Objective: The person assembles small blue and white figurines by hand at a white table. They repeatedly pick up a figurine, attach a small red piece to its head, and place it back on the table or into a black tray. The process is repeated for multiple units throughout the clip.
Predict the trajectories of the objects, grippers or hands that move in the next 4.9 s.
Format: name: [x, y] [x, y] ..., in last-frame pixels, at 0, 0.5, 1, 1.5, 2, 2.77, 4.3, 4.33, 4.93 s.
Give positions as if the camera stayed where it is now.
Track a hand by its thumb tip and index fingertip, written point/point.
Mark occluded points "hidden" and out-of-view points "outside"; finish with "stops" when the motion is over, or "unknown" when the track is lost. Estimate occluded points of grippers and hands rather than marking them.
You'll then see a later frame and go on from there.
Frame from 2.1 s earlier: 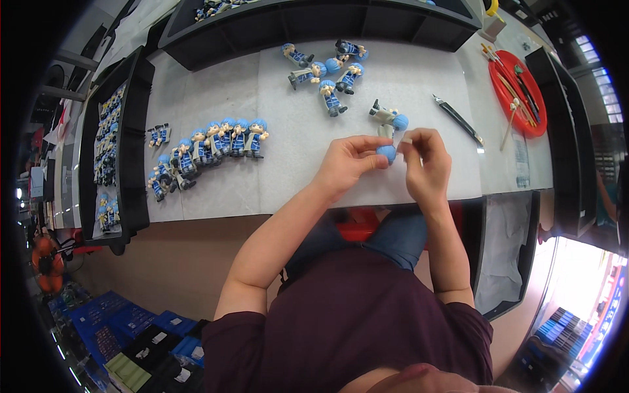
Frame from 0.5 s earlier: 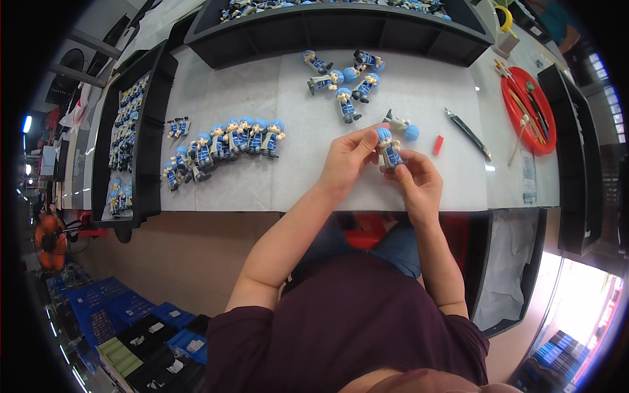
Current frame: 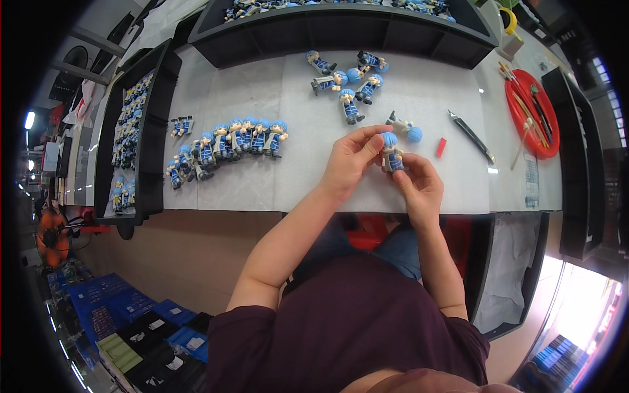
blue-haired figurine: [391, 153] [391, 155] [395, 155] [394, 156] [392, 154] [392, 154] [514, 212] [513, 210] hidden
left hand: [378, 136]/[391, 129] [377, 134]/[392, 132] [390, 147]/[394, 130] [389, 147]/[393, 133] [385, 148]/[389, 130] [382, 146]/[382, 125] [368, 162]/[372, 140] [368, 161]/[372, 139] [377, 161]/[382, 140]
right hand: [395, 172]/[400, 155] [391, 177]/[400, 157] [391, 177]/[403, 159] [390, 177]/[402, 159] [390, 176]/[404, 158] [388, 177]/[414, 152] [516, 213]/[517, 215] [515, 211]/[516, 212] [513, 209]/[514, 210]

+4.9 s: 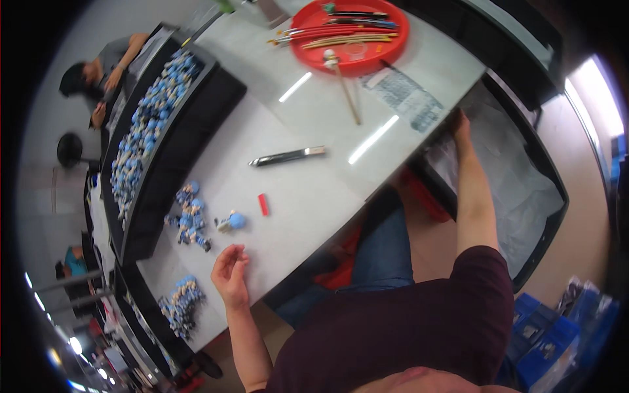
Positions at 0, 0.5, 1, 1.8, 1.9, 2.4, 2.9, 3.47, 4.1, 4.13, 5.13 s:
blue-haired figurine: [231, 222] [231, 222] [225, 236] [239, 253] stops
left hand: [243, 263]/[234, 246] [250, 261]/[245, 248] [226, 256]/[234, 241] [222, 260]/[219, 243] [222, 260]/[219, 243] [224, 259]/[219, 242] [228, 260]/[222, 242] [222, 256]/[225, 241] [222, 261]/[218, 245] [223, 261]/[219, 245] [230, 264]/[221, 249]
right hand: [447, 112]/[449, 112] [356, 121]/[356, 109] [233, 248]/[209, 233] [250, 253]/[243, 249] [250, 253]/[243, 249] [248, 261]/[242, 252] [250, 265]/[244, 253] [248, 262]/[244, 250] [251, 266]/[241, 247] stops

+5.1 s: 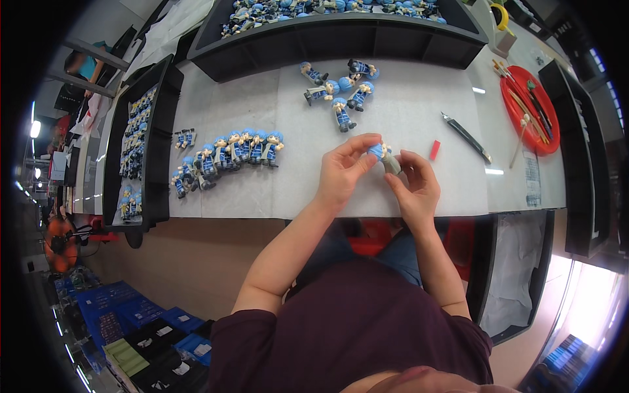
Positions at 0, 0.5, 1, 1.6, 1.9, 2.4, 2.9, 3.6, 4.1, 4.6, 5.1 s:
blue-haired figurine: [385, 158] [402, 161] [403, 168] [397, 160] [398, 160] [397, 159] [397, 160] [397, 162] [543, 228] hidden hidden
small red block: [434, 149] [434, 149] [434, 149] [437, 143] [439, 150] [433, 157] [419, 158] [429, 152] [435, 148] stops
left hand: [372, 157]/[376, 137] [375, 168]/[379, 144] [391, 174]/[395, 147] [389, 165]/[390, 150] [390, 165]/[391, 150] [389, 166]/[389, 151] [392, 174]/[388, 158] [386, 175]/[385, 157] [383, 184]/[386, 159] [372, 179]/[370, 154] [371, 183]/[376, 160]
right hand: [388, 176]/[402, 153] [409, 177]/[421, 165] [410, 183]/[423, 169] [436, 150]/[444, 137] [446, 154]/[444, 136] [443, 160]/[439, 147] [419, 165]/[425, 147] [423, 162]/[425, 146] [539, 233]/[542, 235] [524, 209]/[524, 212] [519, 205]/[522, 209]

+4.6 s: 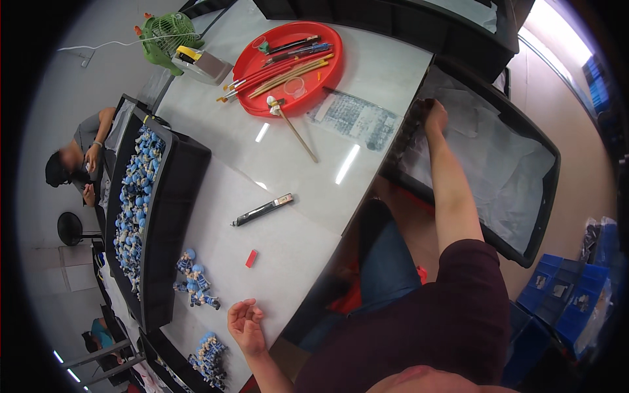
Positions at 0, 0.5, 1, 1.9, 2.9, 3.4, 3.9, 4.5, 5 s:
blue-haired figurine: [207, 300] [207, 300] [207, 300] [237, 286] [240, 300] [241, 299] [241, 301] [241, 304] [242, 308]
left hand: [251, 321]/[240, 303] [258, 318]/[246, 302] [249, 302]/[239, 294] [243, 305]/[240, 302] [228, 302]/[224, 287] [232, 303]/[226, 289] [231, 304]/[226, 290] [230, 306]/[225, 290] [233, 314]/[227, 295]
right hand: [422, 102]/[426, 101] [418, 100]/[426, 97] [399, 123]/[412, 105] [248, 289]/[237, 277] [253, 302]/[243, 292] [253, 300]/[244, 291] [253, 300]/[243, 292] [253, 314]/[242, 300] [255, 316]/[242, 303]

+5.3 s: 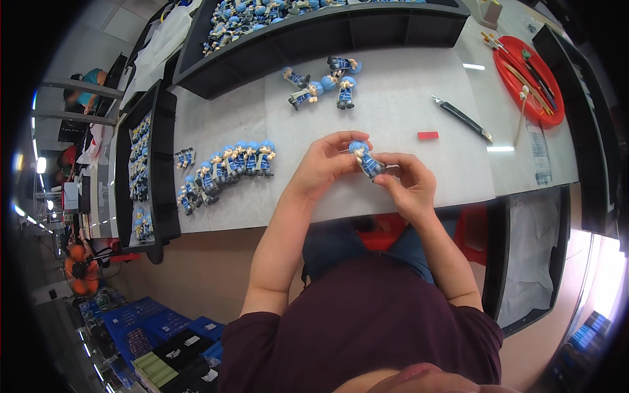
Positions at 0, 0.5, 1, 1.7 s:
left hand: [357, 158]/[367, 137] [358, 166]/[366, 149] [353, 170]/[362, 151] [360, 160]/[369, 139]
right hand: [378, 177]/[381, 156] [389, 172]/[391, 154] [383, 179]/[386, 159] [393, 158]/[393, 144]

